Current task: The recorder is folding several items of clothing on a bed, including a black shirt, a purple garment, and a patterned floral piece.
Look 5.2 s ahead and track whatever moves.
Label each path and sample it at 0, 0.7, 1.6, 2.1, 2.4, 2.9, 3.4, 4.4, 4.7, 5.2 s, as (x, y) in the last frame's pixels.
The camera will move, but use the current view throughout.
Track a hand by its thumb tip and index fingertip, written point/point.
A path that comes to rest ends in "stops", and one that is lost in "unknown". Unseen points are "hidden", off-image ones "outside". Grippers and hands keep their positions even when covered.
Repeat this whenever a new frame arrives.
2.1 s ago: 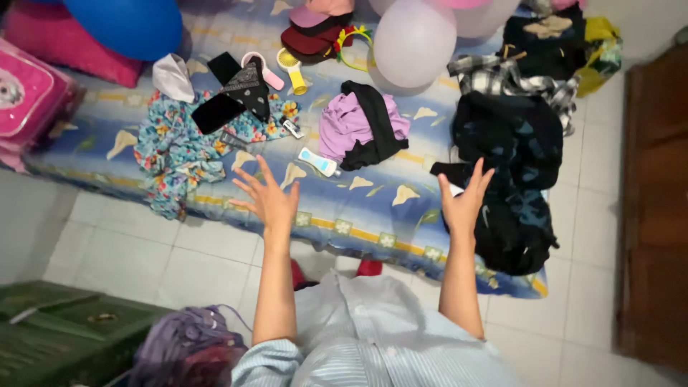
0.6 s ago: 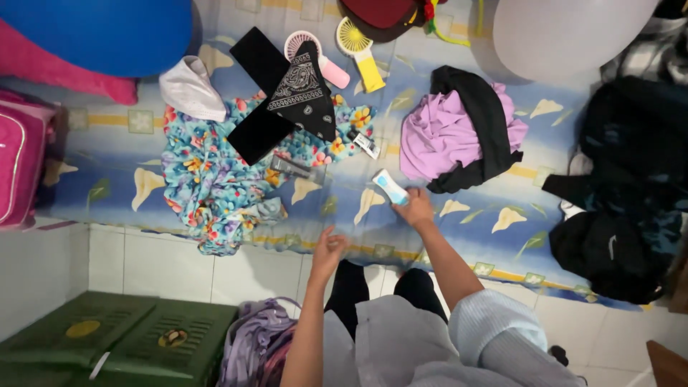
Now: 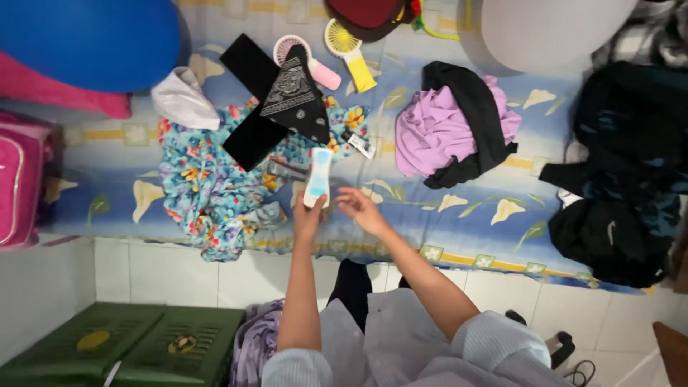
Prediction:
white and blue lotion tube: (318, 176) (270, 189) stops
black long-sleeved shirt: (484, 124) (496, 112) (477, 218) (495, 265) outside (646, 284) (564, 330) (383, 315) (420, 291) (460, 264)
light purple garment: (439, 129) (439, 129) (397, 170) (411, 225) (421, 300) outside stops
left hand: (325, 195)/(317, 192) (338, 212)/(315, 202) (401, 188)/(399, 182) (354, 193)/(351, 176) (408, 252)/(366, 203) (518, 214)/(514, 198) (517, 281)/(496, 246) unknown
right hand: (340, 208)/(337, 191) (485, 145)/(518, 132) (510, 225)/(495, 228) (662, 239)/(650, 207) outside outside outside/(681, 285) (612, 144)/(623, 126) outside outside

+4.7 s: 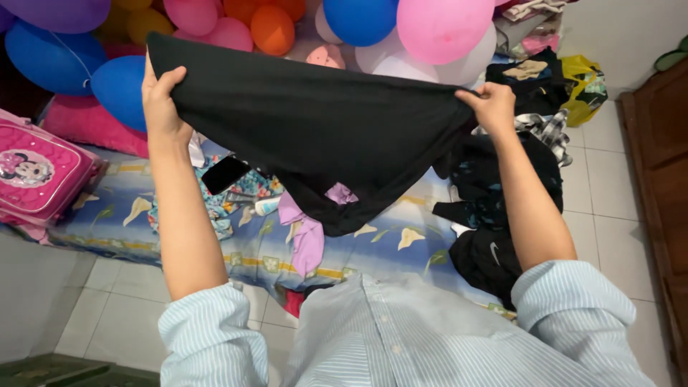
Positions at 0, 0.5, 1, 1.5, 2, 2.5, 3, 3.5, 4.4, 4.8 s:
black long-sleeved shirt: (323, 129) (352, 149) (356, 264) (347, 122) (330, 207) (348, 233) (356, 216) (359, 160) (332, 256) (335, 252)
left hand: (185, 72)/(166, 33) (212, 129)/(193, 115) (309, 332)/(308, 329) (191, 79)/(187, 87) (265, 272)/(251, 287) (375, 268)/(371, 275) (349, 199)/(355, 198) unknown
right hand: (460, 92)/(474, 99) (495, 117)/(494, 116) (432, 293)/(432, 303) (479, 71)/(466, 71) (438, 223)/(443, 230) (387, 290)/(385, 285) (402, 287)/(415, 284) (495, 188)/(493, 180) (382, 249)/(382, 249) (384, 245)/(384, 245)

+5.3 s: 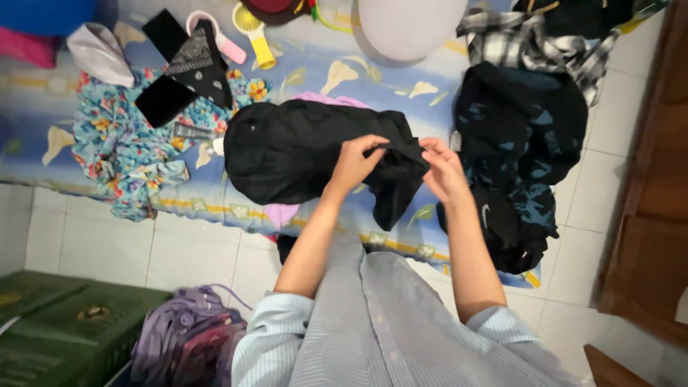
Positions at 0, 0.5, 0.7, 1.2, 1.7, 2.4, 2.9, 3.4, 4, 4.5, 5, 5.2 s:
black long-sleeved shirt: (323, 148) (379, 198) (371, 210) (356, 196) (372, 192) (364, 213) (433, 193) (403, 181) (396, 173) (398, 173) (398, 162) (424, 166)
left hand: (385, 151)/(386, 142) (422, 150)/(420, 161) (425, 161)/(424, 166) (360, 116)/(349, 106) (387, 106)/(375, 103) (458, 206)/(454, 186) (410, 147)/(408, 123) (402, 87)/(422, 54) (360, 72)/(381, 38) (444, 118)/(471, 98) (421, 62)/outside (532, 133)/(572, 58)
right hand: (423, 155)/(420, 143) (472, 171)/(485, 164) (431, 197)/(420, 190) (446, 222)/(453, 217) (397, 217)/(404, 180) (440, 178)/(441, 159) (517, 156)/(466, 129) (501, 144)/(444, 147) (457, 120)/(438, 128) (398, 136)/(402, 125) (423, 161)/(423, 150) (393, 143)/(393, 115)

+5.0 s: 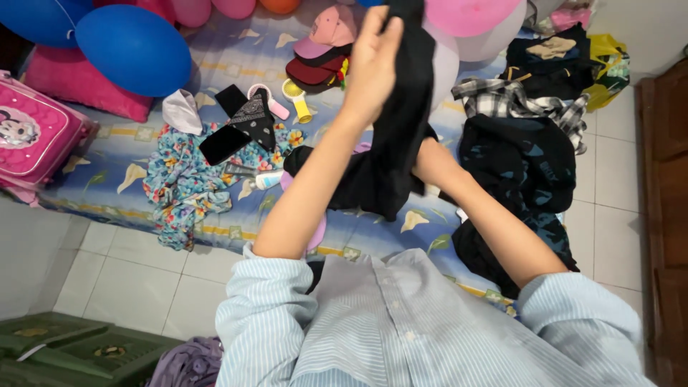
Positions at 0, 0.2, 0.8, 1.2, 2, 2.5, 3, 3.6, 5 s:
black long-sleeved shirt: (396, 134) (413, 126) (392, 145) (381, 148) (426, 129) (422, 137) (407, 97) (447, 99) (432, 176)
left hand: (398, 21)/outside (449, 31)/(458, 2) (298, 24)/(306, 18) (297, 48)/(284, 44) (391, 109)/(391, 102) (472, 32)/(478, 21) unknown
right hand: (416, 160)/(416, 154) (392, 141)/(391, 122) (438, 163)/(433, 162) (423, 159)/(421, 157) (535, 44)/(525, 51) (483, 61)/(475, 68) (442, 126)/(454, 122) (523, 116)/(542, 114) (504, 137)/(495, 111)

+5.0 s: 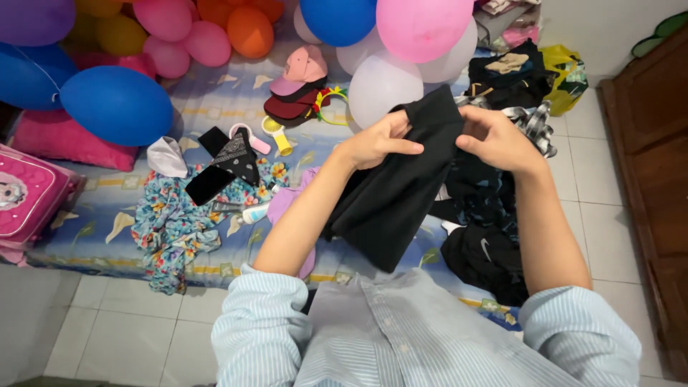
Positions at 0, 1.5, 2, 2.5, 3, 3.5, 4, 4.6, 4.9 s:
black long-sleeved shirt: (398, 188) (336, 103) (329, 64) (350, 37) (334, 74) (325, 76) (333, 209) (334, 221) (334, 222)
left hand: (420, 152)/(440, 115) outside outside unknown
right hand: (455, 143)/(446, 121) (380, 113)/(382, 115) (457, 7)/(471, 4) (482, 13)/outside (561, 63)/(566, 46) (570, 96)/(557, 81) (462, 266)/(454, 255) (486, 280)/(480, 265) (521, 298)/(517, 283)

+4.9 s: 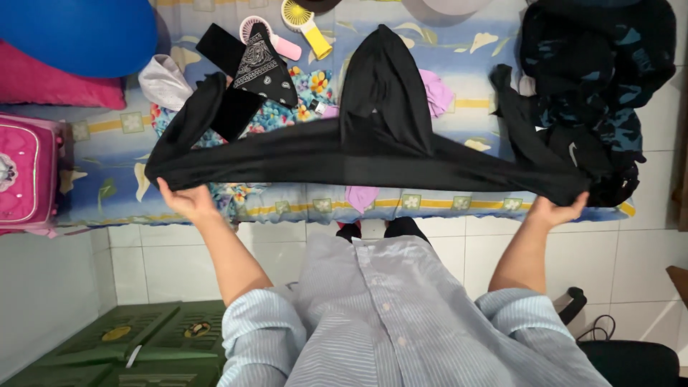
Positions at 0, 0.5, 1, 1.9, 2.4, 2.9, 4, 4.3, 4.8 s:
black long-sleeved shirt: (384, 134) (381, 136) (380, 131) (379, 114) (378, 128) (370, 116) (363, 112) (369, 128) (371, 128)
left hand: (156, 178)/(159, 157) (192, 113)/(192, 106) (158, 182)/(166, 162) (338, 124)/(337, 102) (349, 201)/(350, 189) (425, 151)/(428, 140) (431, 114)/(432, 103) (378, 167)/(384, 154) (381, 164)/(383, 160)
right hand: (591, 192)/(588, 174) (555, 116)/(563, 109) (601, 155)/(581, 129) (445, 139)/(443, 119) (427, 176)/(436, 178) (459, 169)/(461, 169) (447, 124)/(450, 124) (478, 135)/(478, 133) (466, 143)/(468, 136)

